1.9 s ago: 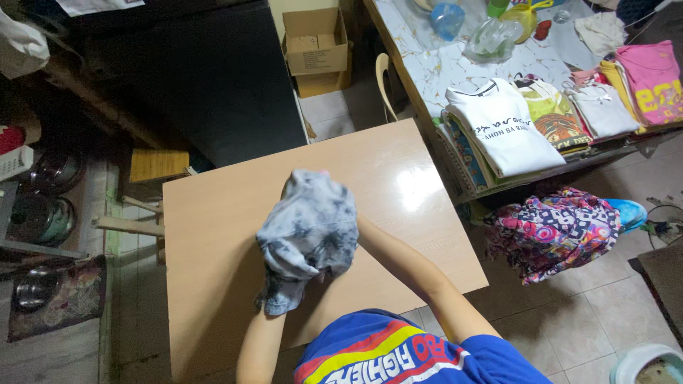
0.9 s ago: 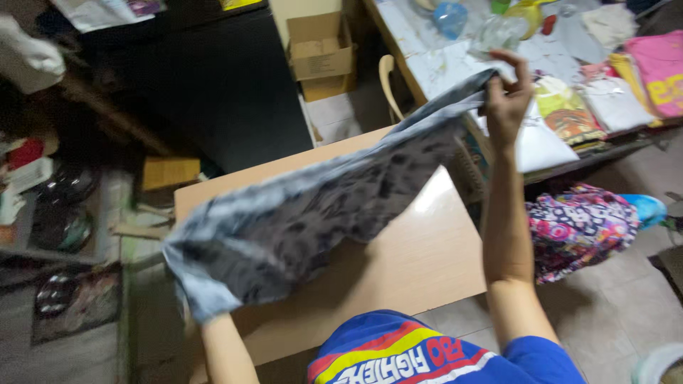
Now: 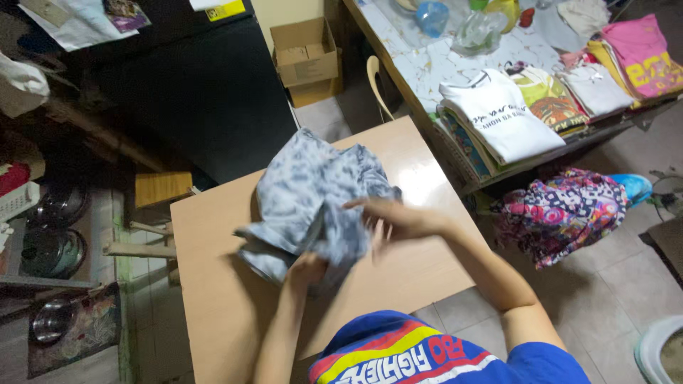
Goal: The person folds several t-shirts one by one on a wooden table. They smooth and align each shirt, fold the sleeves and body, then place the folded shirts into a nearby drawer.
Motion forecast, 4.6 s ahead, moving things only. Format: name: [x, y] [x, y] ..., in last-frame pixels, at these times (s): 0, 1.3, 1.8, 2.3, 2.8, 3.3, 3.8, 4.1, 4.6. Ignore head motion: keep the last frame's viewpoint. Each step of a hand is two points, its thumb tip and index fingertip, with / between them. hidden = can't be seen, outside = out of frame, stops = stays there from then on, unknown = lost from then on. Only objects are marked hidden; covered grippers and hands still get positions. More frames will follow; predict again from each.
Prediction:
grey tie-dye t-shirt: [318, 203] [279, 120] [263, 133] [373, 98] [327, 202] [332, 207] [332, 234] [328, 235] [352, 251]
left hand: [326, 253]/[329, 250] [110, 141]/[74, 150] outside/[3, 116] [147, 99]/[145, 90] [218, 218]/[210, 204] [266, 260]/[260, 255] [270, 321]/[264, 321] [254, 282]/[240, 292] [253, 249]/[241, 253]

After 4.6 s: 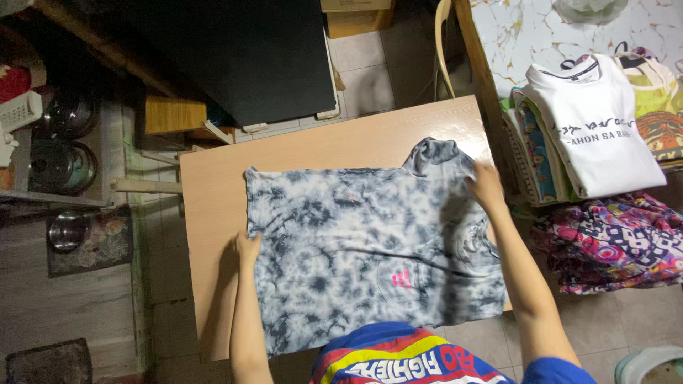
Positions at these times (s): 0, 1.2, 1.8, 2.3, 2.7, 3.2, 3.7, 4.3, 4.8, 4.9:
grey tie-dye t-shirt: [368, 247] [372, 239] [380, 236] [388, 233] [392, 235] [384, 240] [379, 243] [372, 246] stops
left hand: [262, 225]/[248, 226] [415, 176]/[423, 165] [407, 166]/[415, 156] [422, 151]/[426, 143] [411, 154]/[414, 143] [399, 135]/[397, 128] [271, 182]/[261, 164] [251, 182]/[241, 179] [241, 198]/[232, 193] [247, 208]/[241, 204]
right hand: [463, 176]/[472, 164] [446, 175]/[437, 162] [428, 163]/[429, 154] [441, 140]/[438, 140] [441, 163]/[435, 151] [460, 103]/[457, 94] [486, 181]/[491, 181] [475, 168]/[479, 170] [506, 159]/[504, 161] [505, 168]/[502, 165]

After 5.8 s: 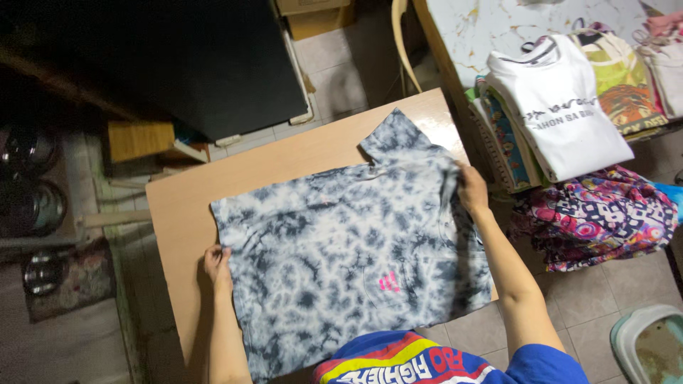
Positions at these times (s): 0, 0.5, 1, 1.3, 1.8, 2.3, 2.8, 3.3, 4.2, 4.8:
grey tie-dye t-shirt: [352, 258] [354, 256] [351, 257] [353, 260] [341, 268] [316, 170] [320, 165] [317, 204] [325, 228] [324, 227]
left hand: [231, 243]/[221, 240] [223, 240]/[216, 239] [225, 249]/[233, 245] [226, 248]/[234, 242] [184, 254]/[181, 245] [93, 179]/[95, 193] [140, 250]/[127, 252] [218, 294]/[220, 288] [236, 274]/[233, 257] [226, 291]/[225, 285]
right hand: [461, 180]/[454, 161] [478, 186]/[471, 167] [471, 172]/[469, 172] [456, 171]/[463, 173] [475, 159]/[477, 161] [514, 18]/[518, 16] [493, 121]/[485, 125] [464, 192]/[457, 194] [415, 186]/[415, 171] [433, 212]/[449, 203]

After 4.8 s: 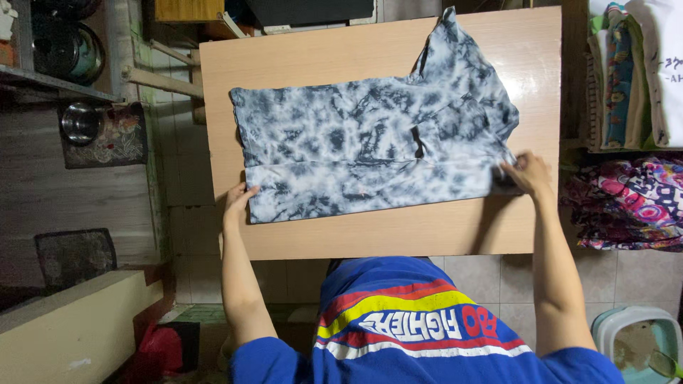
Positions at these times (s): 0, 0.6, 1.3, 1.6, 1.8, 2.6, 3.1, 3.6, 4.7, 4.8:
left hand: [259, 182]/[258, 175] [281, 171]/[281, 155] [268, 180]/[263, 176] [254, 178]/[245, 170] [333, 152]/[340, 146] [430, 182]/[434, 179] [379, 165]/[381, 144] [354, 136]/[349, 114] [437, 57]/[431, 55] [435, 64]/[432, 64]
right hand: [495, 160]/[515, 155] [512, 186]/[524, 183] [516, 181]/[526, 178] [519, 170]/[533, 156] [493, 124]/[505, 112] [498, 166]/[490, 160] [509, 168]/[514, 167] [504, 112]/[516, 110] [472, 23]/[468, 14] [473, 19]/[468, 11]

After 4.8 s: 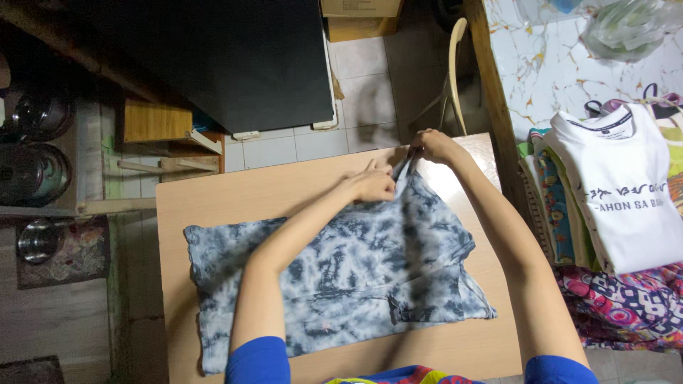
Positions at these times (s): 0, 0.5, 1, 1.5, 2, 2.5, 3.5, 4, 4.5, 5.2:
grey tie-dye t-shirt: [335, 272] [330, 273] [327, 268] [337, 272] [341, 269] [345, 300] [335, 294] [329, 292] [330, 289] [336, 291]
left hand: [387, 197]/[384, 194] [361, 175]/[356, 174] [355, 167]/[351, 166] [242, 230]/[247, 209] [209, 261]/[208, 252] [204, 328]/[206, 322] [409, 292]/[393, 260] [388, 267]/[384, 250] [393, 272]/[386, 256] [388, 262]/[383, 246]
right hand: [416, 154]/[411, 147] [437, 186]/[449, 185] [459, 221]/[458, 227] [411, 173]/[414, 153] [425, 176]/[424, 164] [467, 282]/[463, 274] [437, 260]/[435, 256] [441, 260]/[443, 265] [446, 254]/[449, 257] [436, 255]/[442, 261]

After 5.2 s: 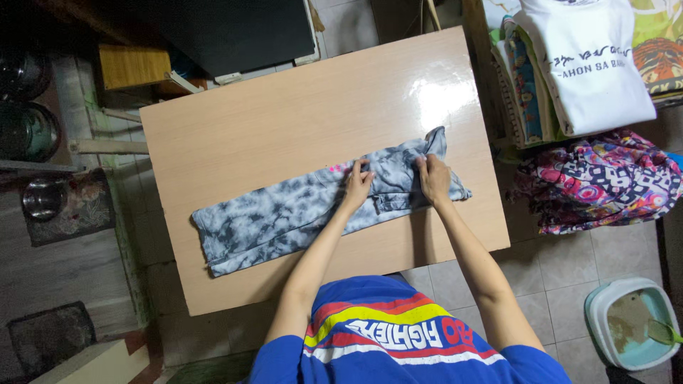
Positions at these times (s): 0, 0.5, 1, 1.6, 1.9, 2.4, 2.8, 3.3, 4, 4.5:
grey tie-dye t-shirt: [328, 205] [327, 204] [328, 206] [323, 205] [327, 206] [330, 204] [327, 202] [324, 202] [335, 209] [349, 205]
left hand: [375, 173]/[368, 158] [344, 168]/[346, 160] [307, 178]/[305, 178] [298, 176]/[296, 176] [292, 181]/[286, 176] [378, 177]/[372, 179] [382, 206]/[374, 200] [384, 209]/[382, 205] [339, 226]/[336, 204] [251, 255]/[248, 247]
right hand: [419, 159]/[425, 165] [445, 132]/[451, 135] [440, 129]/[445, 128] [442, 132]/[454, 133] [456, 135]/[464, 136] [433, 162]/[439, 161] [446, 176]/[452, 173] [446, 188]/[448, 179] [446, 137]/[458, 140] [380, 205]/[372, 195]

